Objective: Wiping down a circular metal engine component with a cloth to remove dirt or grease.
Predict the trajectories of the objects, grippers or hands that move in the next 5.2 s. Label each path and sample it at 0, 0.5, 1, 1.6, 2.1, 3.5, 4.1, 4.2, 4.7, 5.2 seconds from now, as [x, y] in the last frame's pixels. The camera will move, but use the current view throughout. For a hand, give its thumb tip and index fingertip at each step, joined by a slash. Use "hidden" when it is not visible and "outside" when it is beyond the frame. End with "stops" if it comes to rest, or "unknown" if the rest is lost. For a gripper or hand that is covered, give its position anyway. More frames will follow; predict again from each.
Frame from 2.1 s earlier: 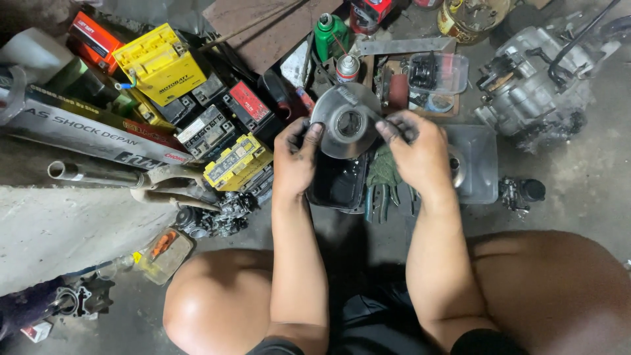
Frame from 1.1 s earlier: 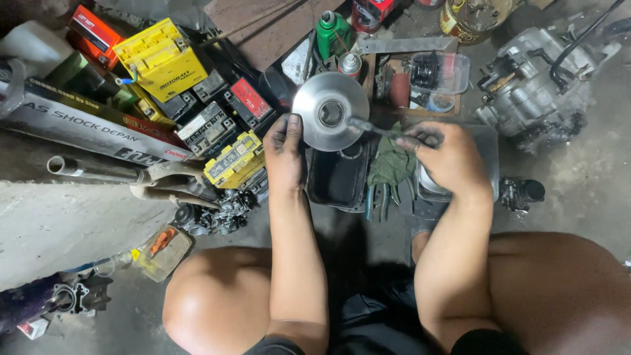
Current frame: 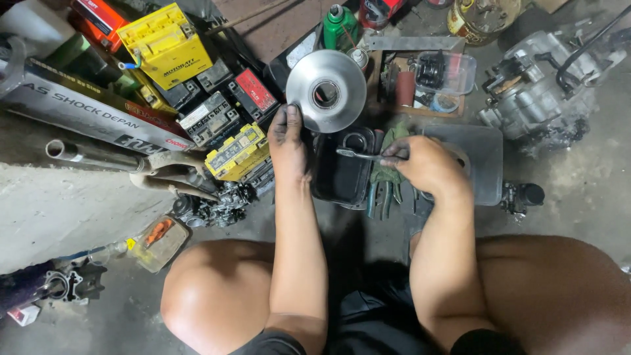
round metal pulley disc: [325, 92] [329, 91] [346, 100] [364, 103] [372, 90] [319, 122] [315, 122] [311, 121] [322, 125] [328, 130]
green-handled toothbrush: [370, 156] [359, 176] [374, 176] [374, 176] [374, 176] [368, 180] [376, 166] [378, 156] [375, 113] [383, 119]
left hand: [293, 104]/[303, 104] [295, 101]/[305, 105] [314, 104]/[322, 109] [314, 102]/[315, 98] [324, 100]/[325, 92] [267, 108]/[314, 87] [265, 110]/[307, 91] [262, 109]/[305, 90] [281, 101]/[315, 90] [296, 104]/[328, 92]
right hand: [387, 163]/[388, 156] [361, 171]/[363, 169] [383, 129]/[379, 117] [391, 118]/[394, 114] [391, 114]/[398, 113] [379, 174]/[380, 169] [388, 173]/[383, 167] [395, 164]/[390, 155] [388, 127]/[396, 123] [400, 133]/[408, 123]

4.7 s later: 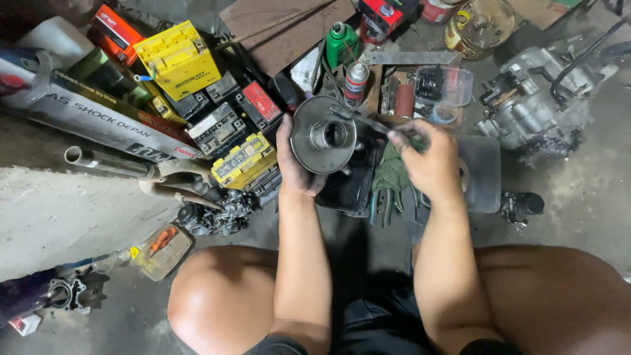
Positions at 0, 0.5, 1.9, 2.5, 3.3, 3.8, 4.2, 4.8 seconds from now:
round metal pulley disc: [324, 134] [330, 138] [329, 130] [337, 131] [333, 133] [335, 134] [334, 137] [341, 143]
green-handled toothbrush: [375, 123] [382, 129] [389, 155] [372, 156] [380, 166] [379, 165] [391, 160] [380, 173]
left hand: [286, 111]/[318, 102] [300, 114]/[330, 104] [301, 107]/[332, 101] [299, 111]/[334, 97] [291, 116]/[317, 97] [293, 117]/[319, 97] [294, 119]/[324, 97] [304, 124]/[332, 113]
right hand: [387, 137]/[395, 133] [399, 143]/[406, 133] [412, 160]/[415, 156] [394, 161]/[396, 150] [402, 167]/[403, 156] [402, 167]/[404, 158] [412, 164]/[418, 153] [404, 169]/[407, 163]

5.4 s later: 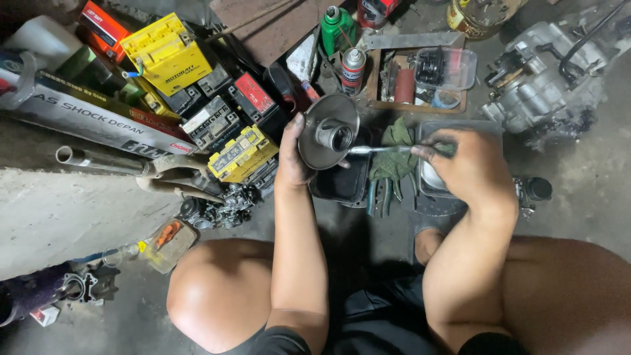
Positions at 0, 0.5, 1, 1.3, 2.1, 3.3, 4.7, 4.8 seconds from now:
round metal pulley disc: [328, 132] [316, 128] [315, 127] [313, 124] [350, 131] [348, 111] [324, 87] [325, 89]
green-handled toothbrush: [394, 149] [360, 174] [361, 176] [374, 164] [360, 130] [372, 107] [361, 130] [370, 121]
left hand: [303, 114]/[329, 105] [275, 112]/[310, 97] [271, 111]/[308, 92] [261, 109]/[306, 89] [319, 88]/[313, 94] [328, 113]/[328, 110] [296, 104]/[297, 98] [297, 103]/[297, 97]
right hand: [413, 151]/[423, 141] [385, 172]/[382, 168] [382, 170]/[382, 166] [402, 162]/[395, 155] [367, 148]/[380, 129] [391, 118]/[395, 117] [380, 132]/[385, 126] [390, 127]/[396, 121]

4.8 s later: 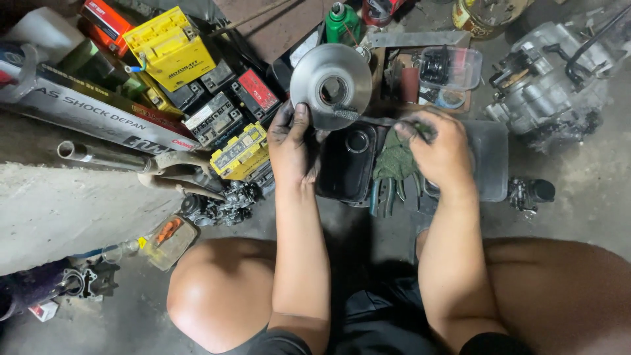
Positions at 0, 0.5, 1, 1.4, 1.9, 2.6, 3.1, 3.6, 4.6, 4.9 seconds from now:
round metal pulley disc: [331, 87] [325, 85] [329, 85] [309, 80] [329, 88] [385, 98] [412, 112] [409, 98] [438, 84] [432, 83]
green-handled toothbrush: [379, 120] [405, 105] [388, 118] [369, 155] [365, 182] [399, 172] [399, 172] [399, 172] [399, 172] hidden
green cloth rag: [395, 158] [395, 158] [395, 158] [395, 158] [395, 158] [395, 158] [395, 158] [395, 158] [420, 109] [462, 96]
left hand: [302, 101]/[302, 95] [295, 103]/[293, 94] [298, 106]/[295, 94] [281, 103]/[279, 93] [301, 101]/[300, 94] [364, 119]/[366, 115] [407, 155]/[403, 138] [398, 147]/[387, 127] [369, 99]/[370, 100] [405, 120]/[416, 115]
right hand: [396, 126]/[402, 120] [422, 114]/[428, 112] [404, 122]/[409, 118] [392, 154]/[392, 149] [381, 168]/[380, 166] [395, 118]/[406, 91] [408, 122]/[411, 91] [399, 126]/[411, 65] [429, 99]/[437, 52] [421, 98]/[431, 59]

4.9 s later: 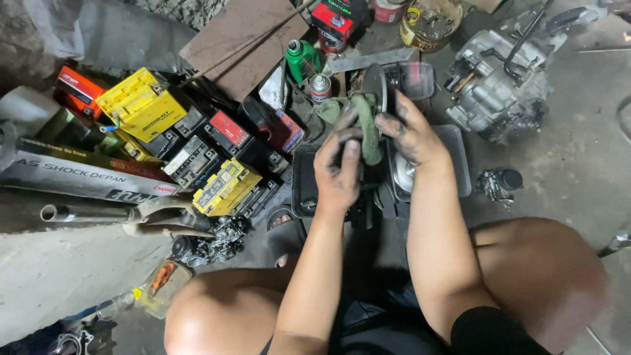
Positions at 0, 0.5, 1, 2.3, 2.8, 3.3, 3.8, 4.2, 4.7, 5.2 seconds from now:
round metal pulley disc: [376, 104] [346, 126] [336, 120] [337, 133] [368, 119] [357, 120] [353, 120] [365, 136] [356, 142] [352, 135]
green cloth rag: [359, 123] [334, 138] [311, 126] [298, 150] [316, 157] [334, 171] [346, 171] [344, 161] [338, 162] [368, 134]
left hand: [353, 140]/[364, 134] [341, 128]/[341, 126] [319, 130]/[325, 124] [297, 125]/[290, 117] [341, 158]/[324, 151] [357, 164]/[344, 158] [361, 146]/[355, 139] [345, 113]/[340, 117] [322, 111]/[312, 117] [384, 156]/[327, 91]
right hand: [368, 118]/[372, 83] [338, 155]/[335, 102] [326, 130]/[325, 101] [340, 183]/[329, 99] [378, 134]/[356, 92] [369, 133]/[346, 102] [358, 152]/[346, 109] [358, 175]/[347, 119] [343, 177]/[337, 111] [381, 116]/[349, 85]

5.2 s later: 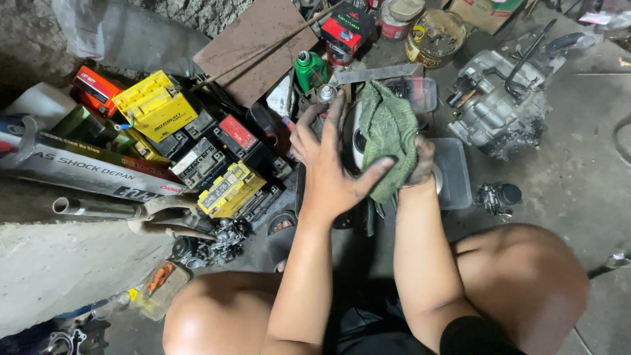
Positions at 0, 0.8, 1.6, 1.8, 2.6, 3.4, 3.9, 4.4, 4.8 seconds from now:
round metal pulley disc: [363, 141] [354, 150] [335, 165] [334, 163] [318, 143] [311, 144] [312, 137] [322, 156] [304, 144]
green cloth rag: [387, 136] [373, 131] [346, 139] [340, 136] [341, 168] [336, 164] [345, 149] [341, 140] [332, 155]
left hand: [394, 162]/[342, 97] [312, 144]/[325, 138] [305, 128]/[327, 151] [302, 140]/[319, 161] [279, 142]/[304, 150] [272, 141]/[304, 137] [276, 147]/[297, 126] [294, 132]/[313, 153] [264, 133]/[295, 139]
right hand: [393, 124]/[361, 93] [413, 92]/[367, 94] [336, 158]/[324, 144] [339, 144]/[332, 136] [351, 146]/[344, 127] [342, 143]/[336, 130] [346, 146]/[345, 123] [345, 136]/[331, 130] [333, 149]/[329, 131]

